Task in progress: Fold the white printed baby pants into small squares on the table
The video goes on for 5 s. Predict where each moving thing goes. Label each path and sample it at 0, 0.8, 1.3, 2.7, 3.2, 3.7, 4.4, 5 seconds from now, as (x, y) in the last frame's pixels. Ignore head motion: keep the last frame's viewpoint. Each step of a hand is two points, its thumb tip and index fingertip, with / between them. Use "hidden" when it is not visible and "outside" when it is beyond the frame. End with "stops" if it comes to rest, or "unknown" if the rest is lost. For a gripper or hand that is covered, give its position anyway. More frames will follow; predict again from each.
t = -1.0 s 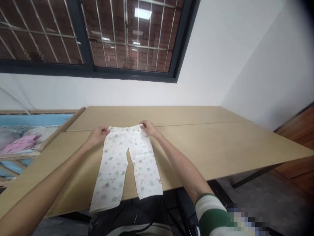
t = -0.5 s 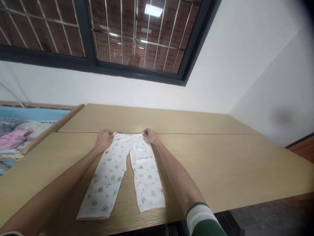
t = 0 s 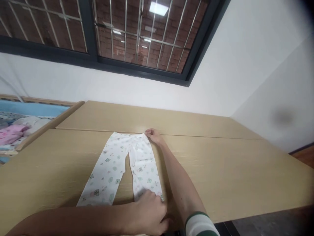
white printed baby pants: (126, 164) (125, 165) (109, 175) (105, 174) (117, 171) (117, 169) (122, 150) (122, 147)
left hand: (172, 226)/(160, 218) (157, 209)/(152, 219) (103, 214)/outside unknown
right hand: (145, 133)/(146, 132) (143, 135)/(144, 131) (119, 127)/(119, 123) (108, 143)/(109, 135) (121, 146)/(118, 141) (120, 208)/(112, 196) (129, 135)/(129, 131) (112, 161)/(107, 154)

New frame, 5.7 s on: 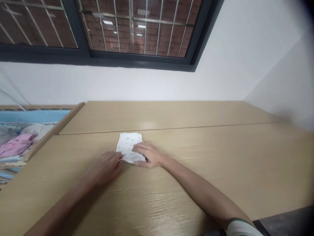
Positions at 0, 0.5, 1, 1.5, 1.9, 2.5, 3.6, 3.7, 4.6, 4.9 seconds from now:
left hand: (120, 160)/(121, 162) (120, 152)/(120, 155) (127, 156)/(125, 140) (127, 162)/(126, 145) (125, 158)/(126, 145) (118, 153)/(118, 151) (139, 183)/(140, 169) (139, 183)/(139, 162) (124, 160)/(121, 161) (125, 161)/(122, 162)
right hand: (135, 166)/(131, 152) (137, 146)/(138, 144) (130, 158)/(125, 143) (137, 149)/(134, 142) (140, 154)/(132, 146) (136, 153)/(142, 138) (131, 167)/(122, 158) (132, 157)/(124, 150) (138, 144)/(136, 138) (138, 145)/(136, 140)

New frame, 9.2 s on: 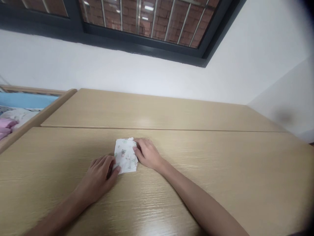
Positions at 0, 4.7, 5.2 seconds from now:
white printed baby pants: (125, 155) hidden (127, 183)

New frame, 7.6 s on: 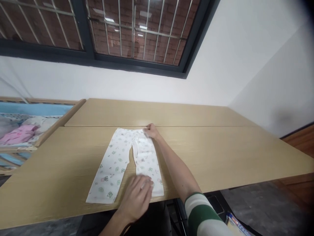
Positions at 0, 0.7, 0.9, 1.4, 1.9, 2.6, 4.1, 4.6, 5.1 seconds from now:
white printed baby pants: (128, 161) (127, 156) (126, 157) (126, 157) (124, 158) (114, 163) (113, 161) (132, 154) (131, 159)
left hand: (148, 186)/(151, 183) (139, 165)/(135, 160) (163, 184)/(160, 182) (165, 183)/(161, 180) (156, 178)/(154, 190) (93, 191)/(94, 200) (108, 205)/(108, 190) (127, 190)/(133, 178) (126, 197)/(129, 188)
right hand: (144, 130)/(146, 127) (144, 125)/(144, 122) (144, 126)/(145, 126) (141, 127)/(144, 128) (138, 123)/(142, 124) (116, 126)/(116, 124) (114, 131)/(115, 124) (129, 127)/(126, 120) (137, 205)/(132, 182)

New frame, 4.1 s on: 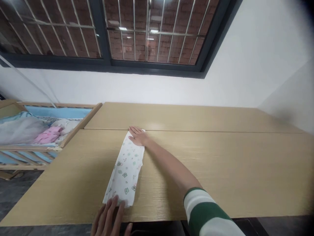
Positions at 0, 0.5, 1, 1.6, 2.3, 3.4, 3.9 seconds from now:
white printed baby pants: (128, 168) (147, 162) (147, 167) (150, 163) (149, 152) (148, 146) (147, 143)
left hand: (124, 216)/(124, 201) (144, 203)/(150, 190) (143, 212)/(146, 201) (140, 161)/(140, 159) (148, 181)/(146, 174) (140, 149)/(139, 151) (140, 145)/(137, 147)
right hand: (129, 136)/(129, 128) (143, 132)/(140, 124) (155, 224)/(148, 194) (161, 162)/(157, 159) (138, 173)/(129, 160) (153, 162)/(150, 150) (154, 142)/(154, 139)

